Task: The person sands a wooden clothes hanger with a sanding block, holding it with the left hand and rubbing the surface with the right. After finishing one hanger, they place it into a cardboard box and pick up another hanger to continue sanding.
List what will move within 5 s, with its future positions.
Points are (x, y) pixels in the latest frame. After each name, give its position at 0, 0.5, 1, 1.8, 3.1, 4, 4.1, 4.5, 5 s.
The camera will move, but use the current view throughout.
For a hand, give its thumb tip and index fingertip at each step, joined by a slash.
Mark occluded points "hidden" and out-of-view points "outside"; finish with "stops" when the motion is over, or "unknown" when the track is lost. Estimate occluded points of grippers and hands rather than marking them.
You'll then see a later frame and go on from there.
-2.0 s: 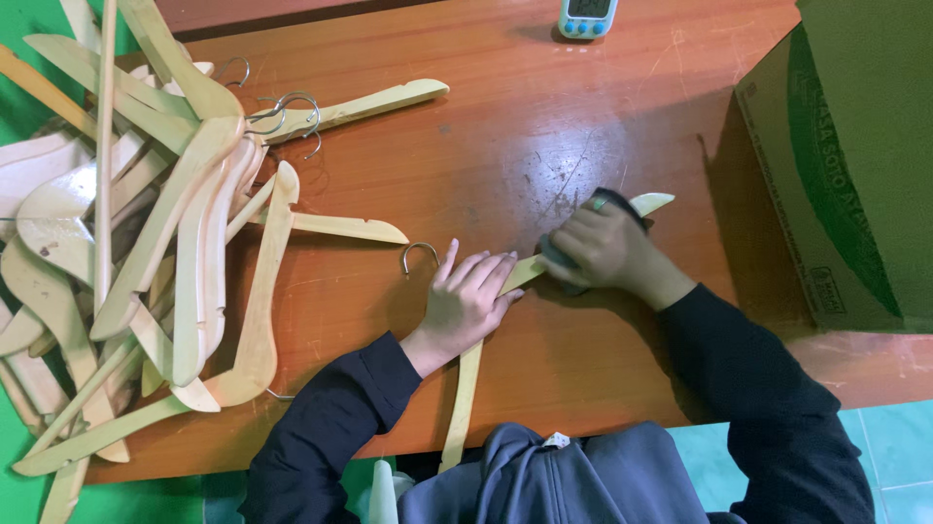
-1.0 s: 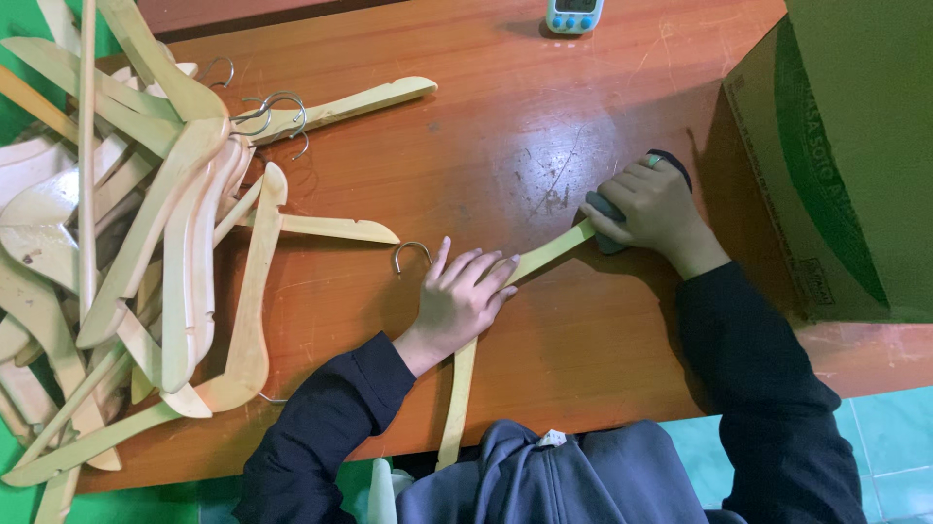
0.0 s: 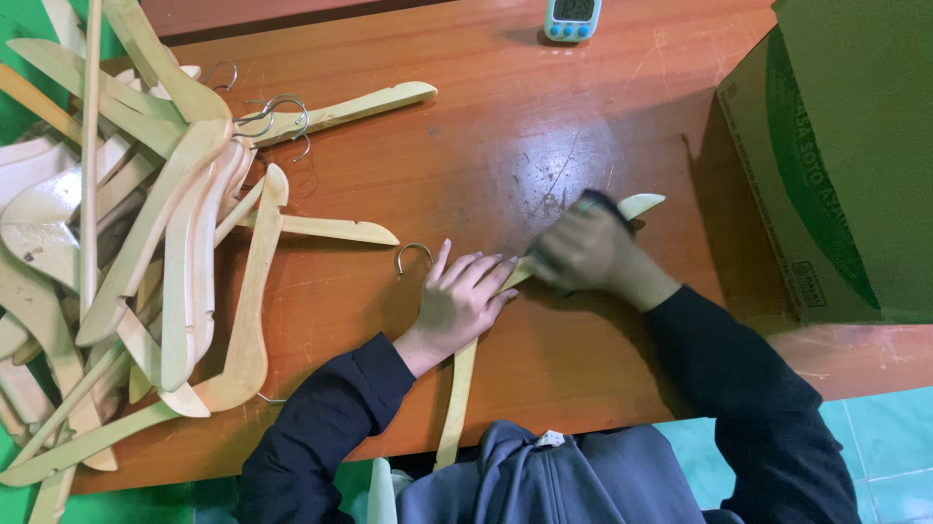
dark gray sanding block: (580, 239) (634, 204) (621, 215) (634, 203) (601, 225) (642, 199) (623, 207) (601, 226) (588, 232)
right hand: (524, 260)/(552, 248) (584, 211)/(613, 210) (565, 223)/(590, 220) (584, 206)/(610, 205) (548, 232)/(574, 230) (591, 195)/(614, 196) (572, 208)/(596, 207) (549, 235)/(577, 230) (533, 251)/(563, 244)

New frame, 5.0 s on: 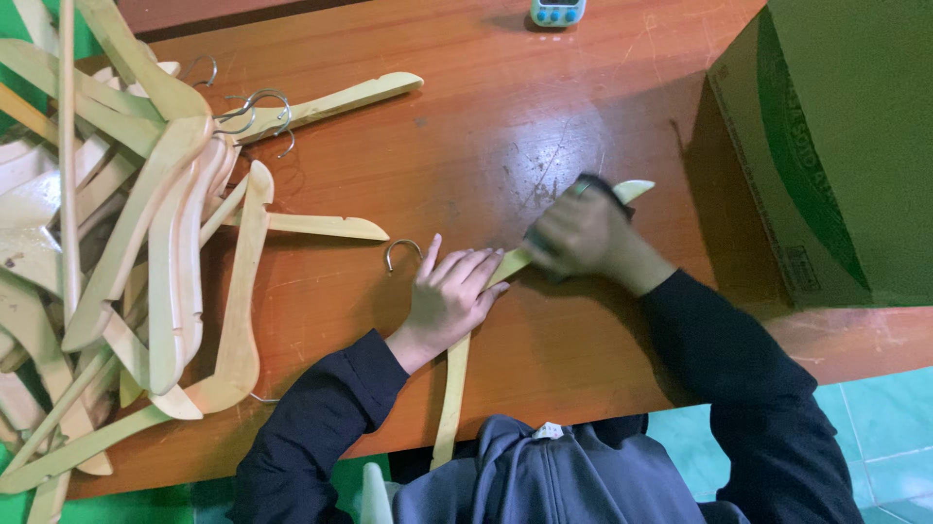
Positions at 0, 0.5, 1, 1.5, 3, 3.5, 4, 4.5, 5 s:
wooden clothes hanger: (465, 285) (466, 285) (467, 285) (467, 287) (505, 202) (522, 205) (553, 181) (577, 215) (598, 230)
dark gray sanding block: (579, 223) (625, 196) (596, 215) (560, 245) (674, 169) (588, 208) (603, 190) (532, 246) (539, 258)
left hand: (502, 289)/(499, 253) (504, 287)/(500, 253) (504, 290)/(500, 254) (505, 289)/(501, 255) (480, 308)/(485, 240) (482, 306)/(504, 254) (462, 283)/(471, 245) (464, 299)/(469, 274) (472, 297)/(456, 267)
right hand: (523, 243)/(554, 236) (575, 201)/(604, 202) (544, 226)/(573, 222) (510, 260)/(538, 250) (641, 146)/(673, 163) (537, 197)/(574, 199) (566, 174)/(580, 155) (481, 272)/(495, 258) (478, 271)/(502, 266)

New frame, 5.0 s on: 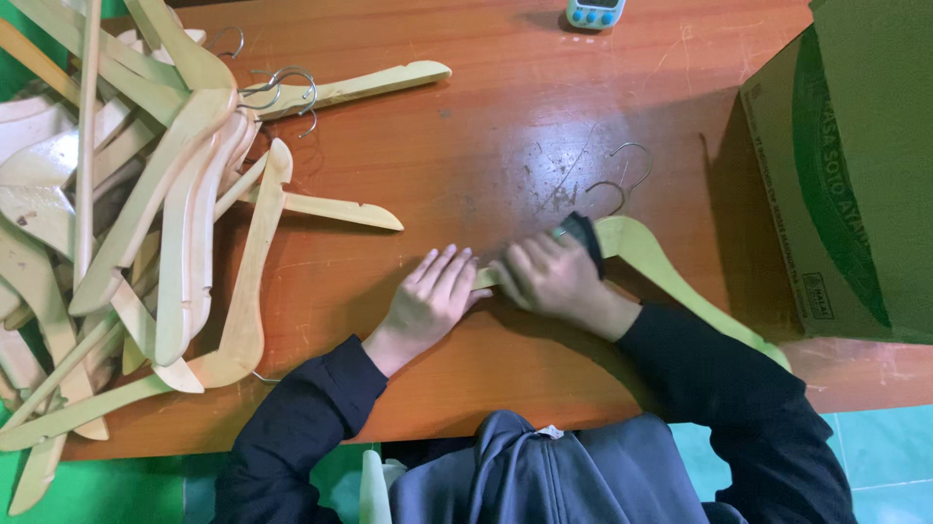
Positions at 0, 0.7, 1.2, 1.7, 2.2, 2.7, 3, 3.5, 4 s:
wooden clothes hanger: (615, 234) (618, 228) (624, 225) (623, 223) (615, 221) (617, 220) (614, 216) (611, 205) (603, 212)
dark gray sanding block: (554, 258) (540, 257) (561, 248) (561, 248) (552, 250) (536, 254) (556, 251) (550, 245) (533, 252)
left hand: (482, 291)/(469, 259) (477, 286)/(466, 259) (460, 276)/(473, 237) (460, 276)/(473, 239) (468, 277)/(474, 242) (464, 278)/(473, 247) (470, 281)/(472, 246) (471, 277)/(466, 244) (470, 278)/(464, 247)
right hand: (492, 266)/(516, 262) (486, 276)/(504, 252) (504, 255)/(537, 255) (507, 256)/(534, 244) (498, 261)/(524, 245) (484, 269)/(503, 247) (500, 265)/(510, 217) (524, 255)/(530, 220) (495, 290)/(499, 218)

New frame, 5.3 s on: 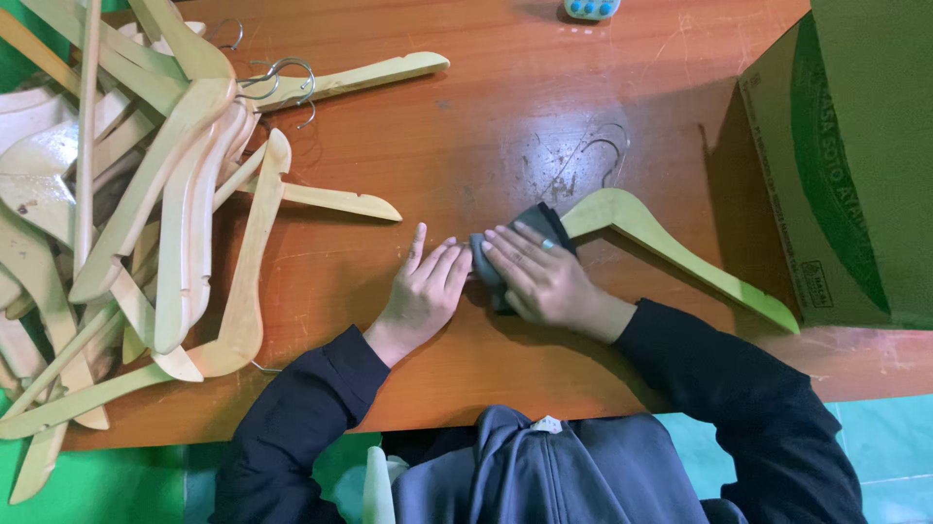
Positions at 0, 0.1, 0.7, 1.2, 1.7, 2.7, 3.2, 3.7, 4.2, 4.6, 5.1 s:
wooden clothes hanger: (609, 208) (611, 210) (615, 202) (612, 196) (612, 202) (561, 214) (598, 201) (601, 221) (607, 225) (612, 238) (614, 233)
dark gray sanding block: (518, 256) (515, 258) (557, 229) (549, 232) (550, 231) (495, 240) (536, 226) (537, 241) (544, 245) (514, 269) (540, 252)
left hand: (469, 270)/(466, 246) (470, 271)/(466, 245) (475, 272)/(469, 240) (477, 279)/(470, 245) (464, 277)/(456, 247) (406, 281)/(400, 258) (444, 290)/(437, 277) (467, 297)/(454, 256) (474, 292)/(461, 262) (477, 298)/(461, 266) (474, 309)/(459, 244)
right hand: (517, 279)/(496, 239) (515, 285)/(493, 245) (543, 243)/(531, 210) (542, 252)/(524, 213) (533, 256)/(527, 210) (481, 262)/(470, 223) (516, 255)/(514, 214) (522, 259)/(513, 221) (512, 274)/(520, 225) (505, 295)/(487, 263) (515, 281)/(512, 242)

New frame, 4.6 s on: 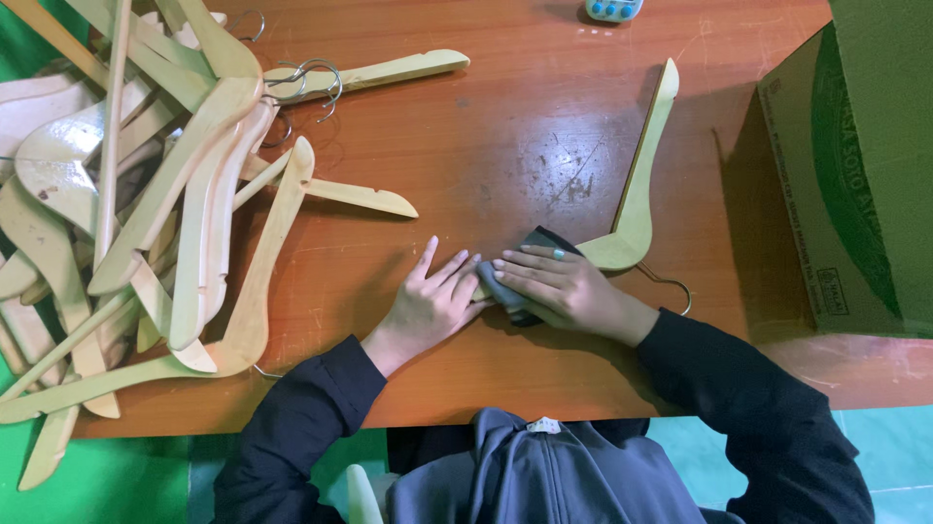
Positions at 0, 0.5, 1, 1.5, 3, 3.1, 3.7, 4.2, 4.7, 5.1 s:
dark gray sanding block: (528, 277) (554, 260) (554, 264) (547, 281) (547, 264) (523, 270) (549, 265) (528, 273) (522, 274) (561, 262)
left hand: (489, 304)/(474, 271) (486, 315)/(473, 249) (487, 317)/(467, 246) (483, 315)/(468, 248) (473, 316)/(468, 258) (474, 316)/(467, 258) (477, 317)/(469, 256) (479, 318)/(465, 243) (478, 315)/(464, 244) (482, 314)/(467, 251)
right hand: (517, 301)/(501, 269) (528, 288)/(527, 250) (523, 291)/(526, 258) (516, 310)/(528, 284) (542, 288)/(498, 264) (522, 293)/(474, 272) (549, 280)/(500, 266) (526, 288)/(479, 273) (515, 293)/(467, 274) (557, 278)/(508, 261)

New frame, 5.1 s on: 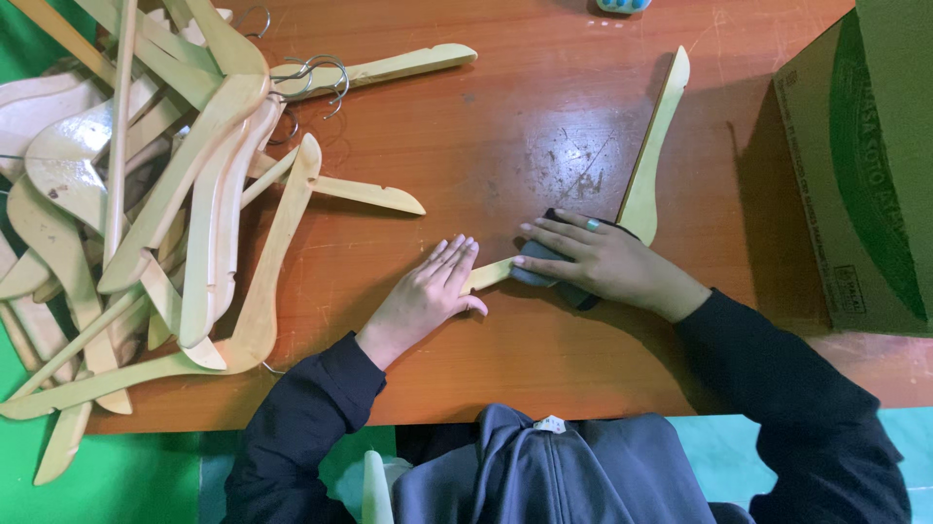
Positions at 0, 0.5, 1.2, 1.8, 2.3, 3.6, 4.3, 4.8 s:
wooden clothes hanger: (636, 233) (634, 236) (634, 235) (632, 241) (633, 239) (614, 248) (584, 265) (575, 279)
dark gray sanding block: (566, 259) (527, 268) (548, 265) (533, 273) (550, 270) (586, 267) (552, 282) (558, 294)
left hand: (486, 312)/(470, 248) (483, 313)/(470, 251) (485, 315)/(471, 254) (482, 317)/(472, 254) (483, 317)/(471, 255) (457, 305)/(454, 252) (484, 288)/(480, 258) (474, 288)/(475, 261)
right hand: (561, 275)/(511, 259) (522, 287)/(477, 272) (552, 297)/(496, 277) (527, 290)/(482, 280) (536, 287)/(493, 270) (566, 282)/(539, 254) (537, 300)/(512, 270) (544, 318)/(514, 291)

